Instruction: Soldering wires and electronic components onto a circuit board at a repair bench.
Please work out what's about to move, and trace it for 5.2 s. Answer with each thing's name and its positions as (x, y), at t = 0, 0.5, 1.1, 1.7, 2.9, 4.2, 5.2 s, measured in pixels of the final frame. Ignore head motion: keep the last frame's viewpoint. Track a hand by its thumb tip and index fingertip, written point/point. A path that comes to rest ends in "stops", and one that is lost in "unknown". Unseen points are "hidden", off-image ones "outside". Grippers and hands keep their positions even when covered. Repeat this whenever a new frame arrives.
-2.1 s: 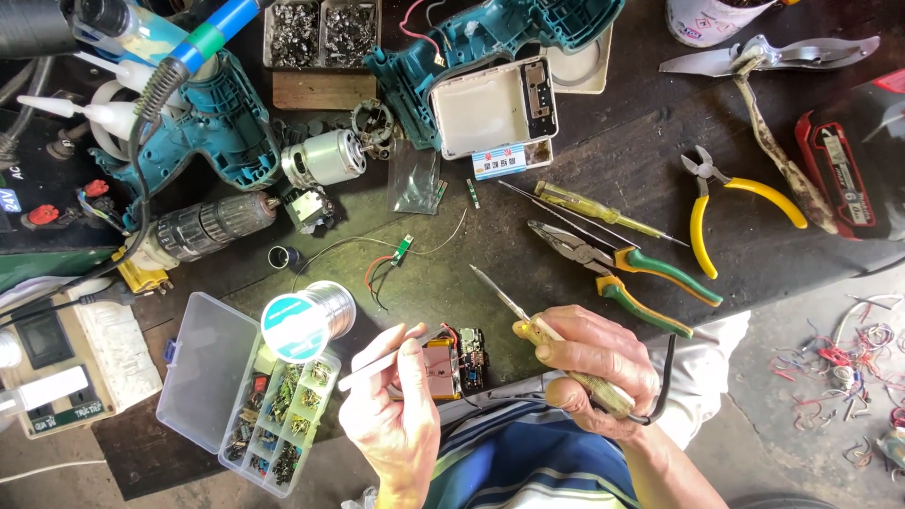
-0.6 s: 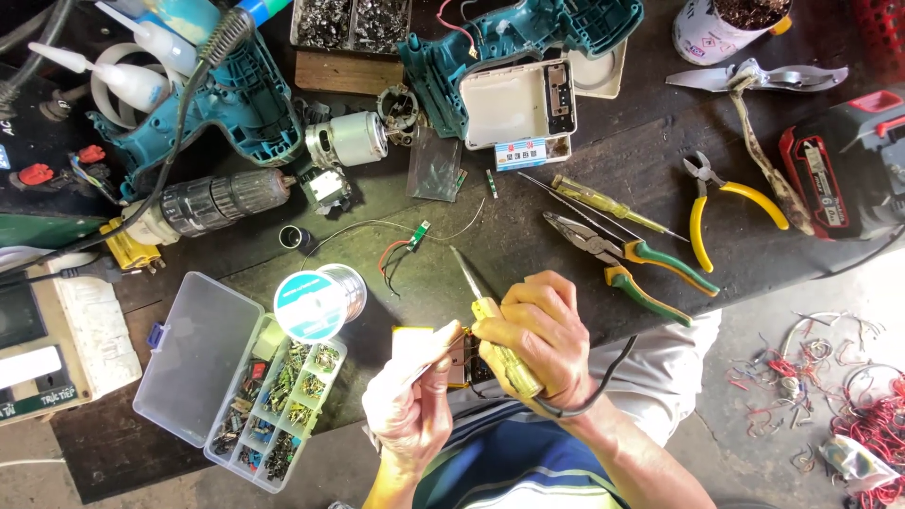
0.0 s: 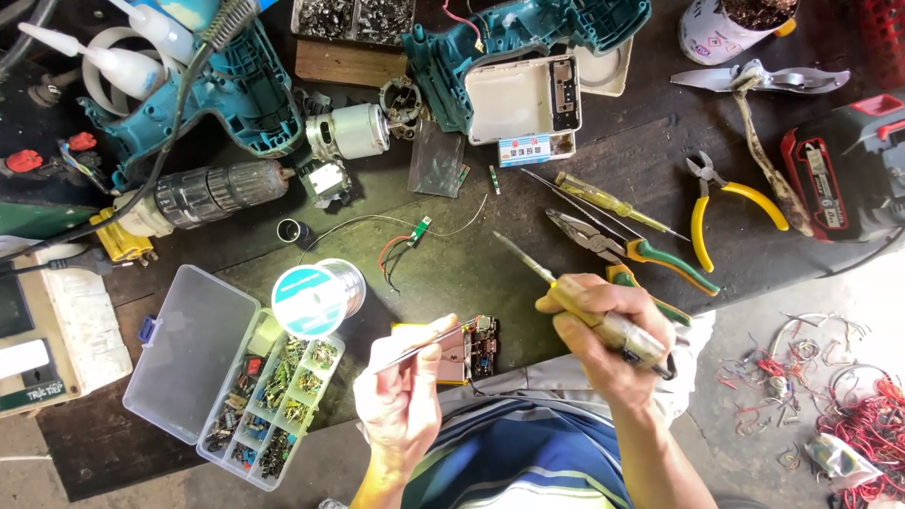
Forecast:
yellow soldering iron: (583, 304) (519, 325) (509, 319) (508, 326) (508, 325) (630, 316) (535, 324)
metal tweezers: (416, 348) (421, 354) (426, 359) (425, 363) (425, 362) (435, 300) (442, 384)
battery pack with copper coil and attached circuit board: (444, 353) (451, 354) (445, 353) (443, 352) (439, 350) (460, 325) (443, 315)
left hand: (431, 352)/(429, 334) (432, 359)/(425, 339) (435, 362)/(432, 344) (430, 370)/(422, 348) (447, 352)/(454, 327) (445, 305)/(463, 294) (465, 363)/(467, 349)
right hand: (558, 318)/(575, 305) (492, 319)/(498, 313) (486, 319)/(492, 315) (487, 321)/(493, 317) (489, 315)/(495, 316) (664, 316)/(644, 300) (511, 350)/(518, 327)

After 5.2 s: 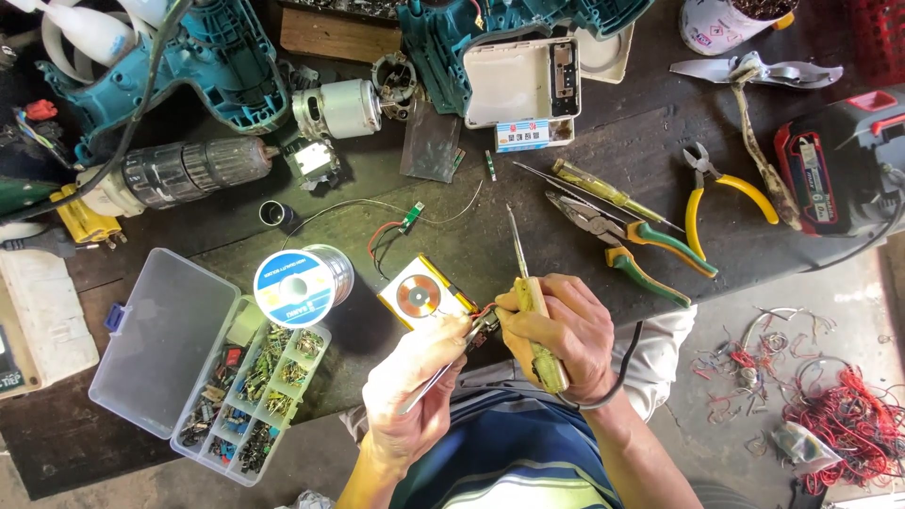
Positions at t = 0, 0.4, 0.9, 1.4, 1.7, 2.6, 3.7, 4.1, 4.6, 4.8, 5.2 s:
yellow soldering iron: (533, 314) (534, 313) (525, 320) (530, 321) (538, 320) (546, 329) (529, 340) (521, 345) (524, 345) (536, 333) (501, 319)
metal tweezers: (436, 375) (438, 378) (433, 376) (420, 370) (420, 373) (427, 403) (412, 401) (426, 399) (420, 396) stops
left hand: (458, 354)/(462, 339) (459, 357)/(467, 343) (453, 357)/(463, 347) (439, 352)/(455, 348) (439, 354)/(453, 350) (441, 399)/(448, 384) (419, 410)/(423, 395) (438, 405)/(443, 390) (430, 392)/(440, 388) (429, 387)/(436, 380) (432, 387)/(435, 377)
right hand: (508, 341)/(516, 317) (507, 332)/(516, 322) (498, 344)/(502, 334) (497, 323)/(508, 337) (503, 329)/(524, 337) (496, 345)/(535, 354) (504, 328)/(515, 360) (503, 354)/(509, 372) (496, 350)/(514, 372) (510, 344)/(530, 361) (492, 339)/(486, 336)

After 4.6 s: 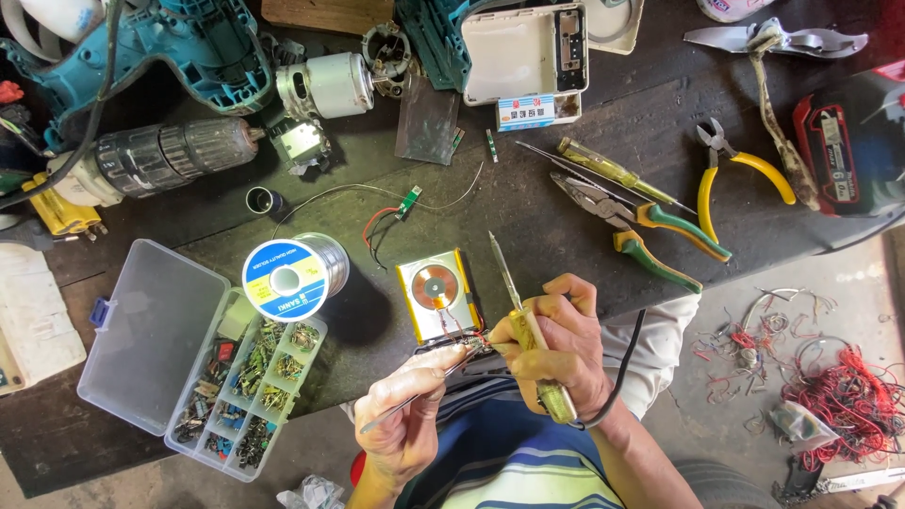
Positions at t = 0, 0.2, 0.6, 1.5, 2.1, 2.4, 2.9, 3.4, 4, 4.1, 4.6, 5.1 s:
yellow soldering iron: (529, 336) (541, 324) (505, 310) (546, 295) (532, 327) (526, 326) (540, 321) (533, 328) (531, 330) (527, 330) (556, 328) (546, 303)
metal tweezers: (420, 390) (417, 389) (419, 386) (406, 371) (422, 401) (430, 402) (430, 389) (424, 378) (422, 367) (422, 367) (419, 381) (414, 382)
left hand: (430, 386)/(441, 381) (430, 381)/(436, 373) (433, 381)/(436, 371) (423, 357)/(437, 346) (439, 394)/(452, 382) (443, 403)/(455, 384) (442, 387)/(451, 372) (434, 380)/(446, 366) (429, 368)/(431, 363) (429, 367)/(438, 360) (432, 373)/(437, 368) (427, 381)/(430, 372)
right hand: (500, 342)/(519, 366) (514, 335)/(535, 353) (495, 331)/(489, 328) (514, 311)/(537, 317) (481, 342)/(524, 354) (490, 332)/(517, 355) (503, 332)/(532, 351) (503, 332)/(519, 361) (504, 336)/(518, 361) (498, 333)/(514, 358) (518, 346)/(549, 355) (486, 327)/(536, 320)

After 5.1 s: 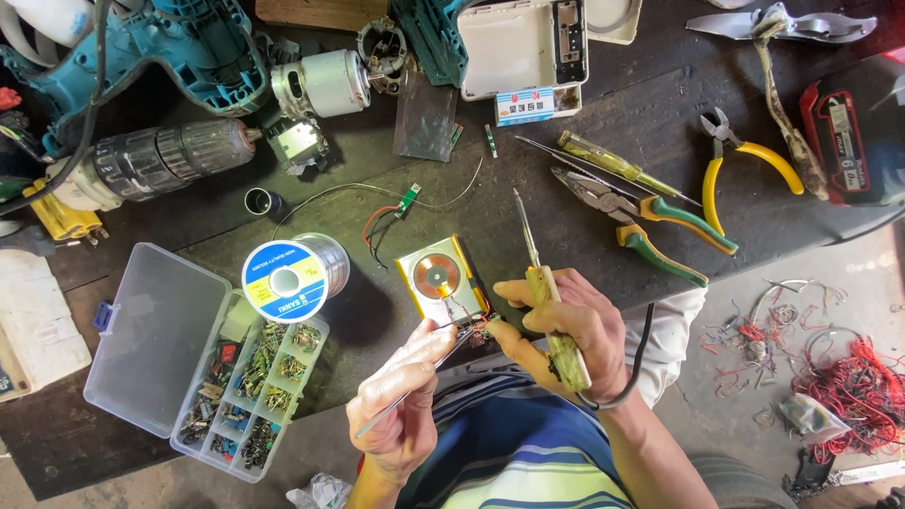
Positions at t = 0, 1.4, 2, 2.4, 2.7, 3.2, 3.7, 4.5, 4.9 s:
yellow soldering iron: (549, 300) (547, 305) (541, 305) (544, 294) (532, 299) (534, 297) (622, 330) (609, 316) (595, 299)
metal tweezers: (416, 382) (449, 372) (448, 359) (445, 356) (439, 360) (434, 363) (439, 358) (425, 343) (422, 345)
left hand: (429, 381)/(432, 371) (464, 365)/(464, 350) (465, 351)/(462, 331) (453, 350)/(466, 342) (448, 355)/(463, 346) (453, 353)/(458, 344) (463, 347)/(460, 336) (447, 341)/(441, 325) (442, 341)/(439, 320)
right hand: (488, 326)/(538, 318) (507, 315)/(530, 321) (507, 326)/(522, 325) (505, 306)/(532, 314) (496, 304)/(521, 316) (497, 299)/(518, 316) (656, 376)/(626, 333) (619, 319)/(616, 304) (605, 302)/(595, 291)

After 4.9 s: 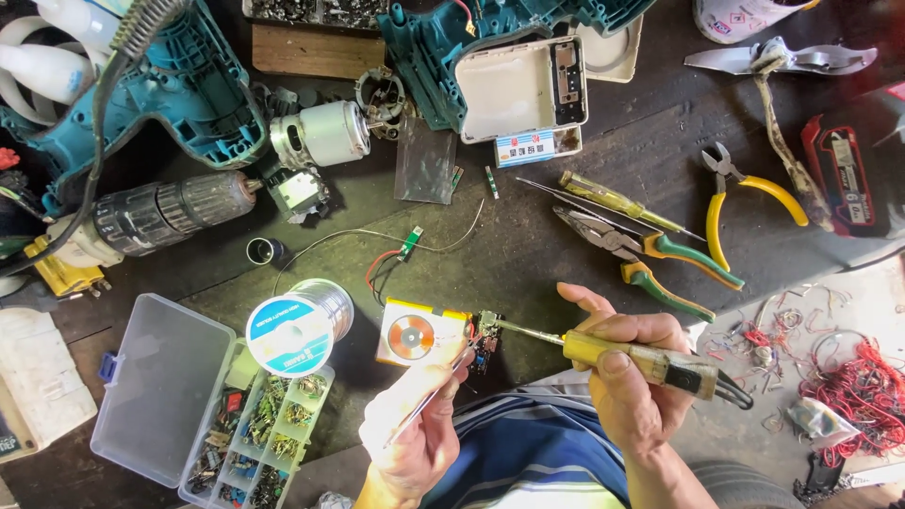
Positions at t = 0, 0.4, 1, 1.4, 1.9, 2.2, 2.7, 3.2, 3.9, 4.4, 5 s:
yellow soldering iron: (605, 352) (609, 354) (602, 351) (596, 353) (583, 352) stops
left hand: (450, 386)/(446, 367) (451, 375)/(454, 361) (454, 368)/(446, 354) (454, 366)/(449, 353) stops
right hand: (615, 357)/(604, 342) (621, 357)/(610, 343) (608, 350)/(603, 342) (597, 354)/(595, 343) (580, 354)/(584, 341) (580, 354)/(582, 342) (579, 352)/(583, 340) (581, 351)/(582, 340) stops

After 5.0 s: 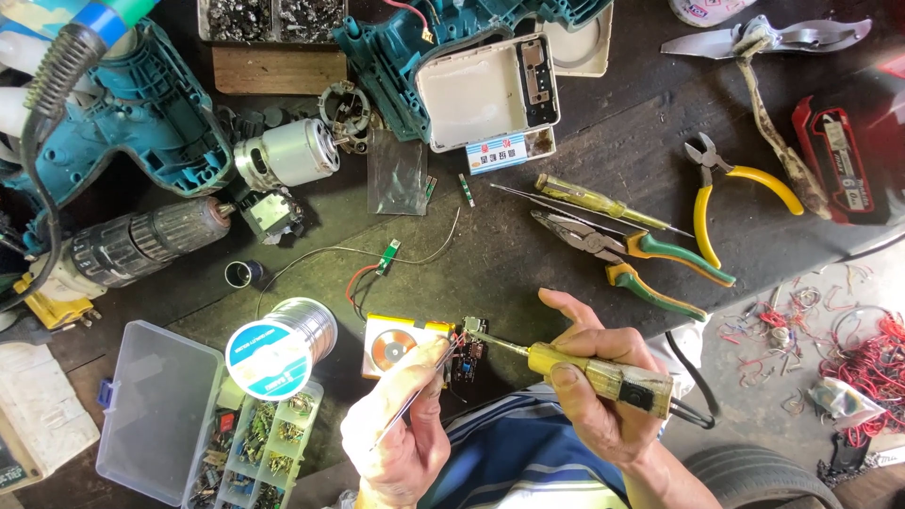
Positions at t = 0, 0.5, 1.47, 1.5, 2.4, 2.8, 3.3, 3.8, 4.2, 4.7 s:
yellow soldering iron: (566, 366) (561, 367) (560, 367) (560, 367) (559, 371) (559, 373) (557, 377) (555, 381) stops
right hand: (563, 367)/(565, 353) (557, 370)/(561, 355) (558, 372)/(562, 355) (558, 372)/(561, 355) (554, 374)/(560, 361) (554, 374)/(561, 362) (549, 376)/(556, 362) (543, 382)/(553, 369) (544, 388)/(552, 375) (544, 384)/(550, 377)

